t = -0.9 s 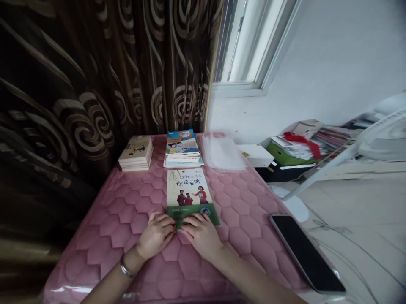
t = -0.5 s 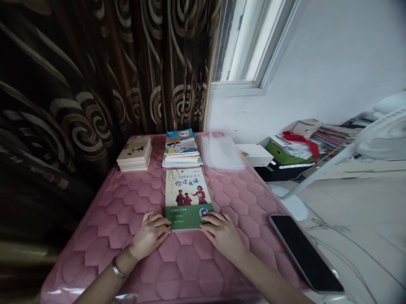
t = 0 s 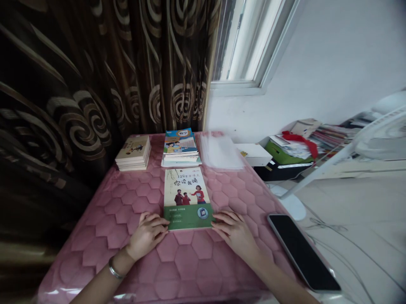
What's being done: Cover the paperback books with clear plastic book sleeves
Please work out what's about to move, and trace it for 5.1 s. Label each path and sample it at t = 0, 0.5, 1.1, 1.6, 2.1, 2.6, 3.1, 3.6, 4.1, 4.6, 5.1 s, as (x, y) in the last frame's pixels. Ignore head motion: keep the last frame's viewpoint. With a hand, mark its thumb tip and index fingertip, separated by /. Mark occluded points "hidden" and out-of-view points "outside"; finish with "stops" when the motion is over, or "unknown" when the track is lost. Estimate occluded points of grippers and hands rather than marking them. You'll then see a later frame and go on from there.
green and white paperback book: (187, 196) (187, 196) (187, 196) (188, 197) (187, 197) (184, 200) (187, 185) stops
left hand: (167, 229)/(166, 234) (167, 230)/(165, 235) (167, 214)/(164, 220) (182, 217)/(187, 211) (198, 228)/(201, 218) (167, 229)/(173, 221) (155, 190)/(163, 189) (151, 197)/(163, 192) (159, 200)/(163, 198) (175, 210)/(178, 208) (167, 206)/(168, 209)
right hand: (215, 225)/(211, 226) (217, 225)/(213, 226) (207, 217)/(213, 224) (194, 184)/(198, 185) (187, 172)/(190, 170) unknown

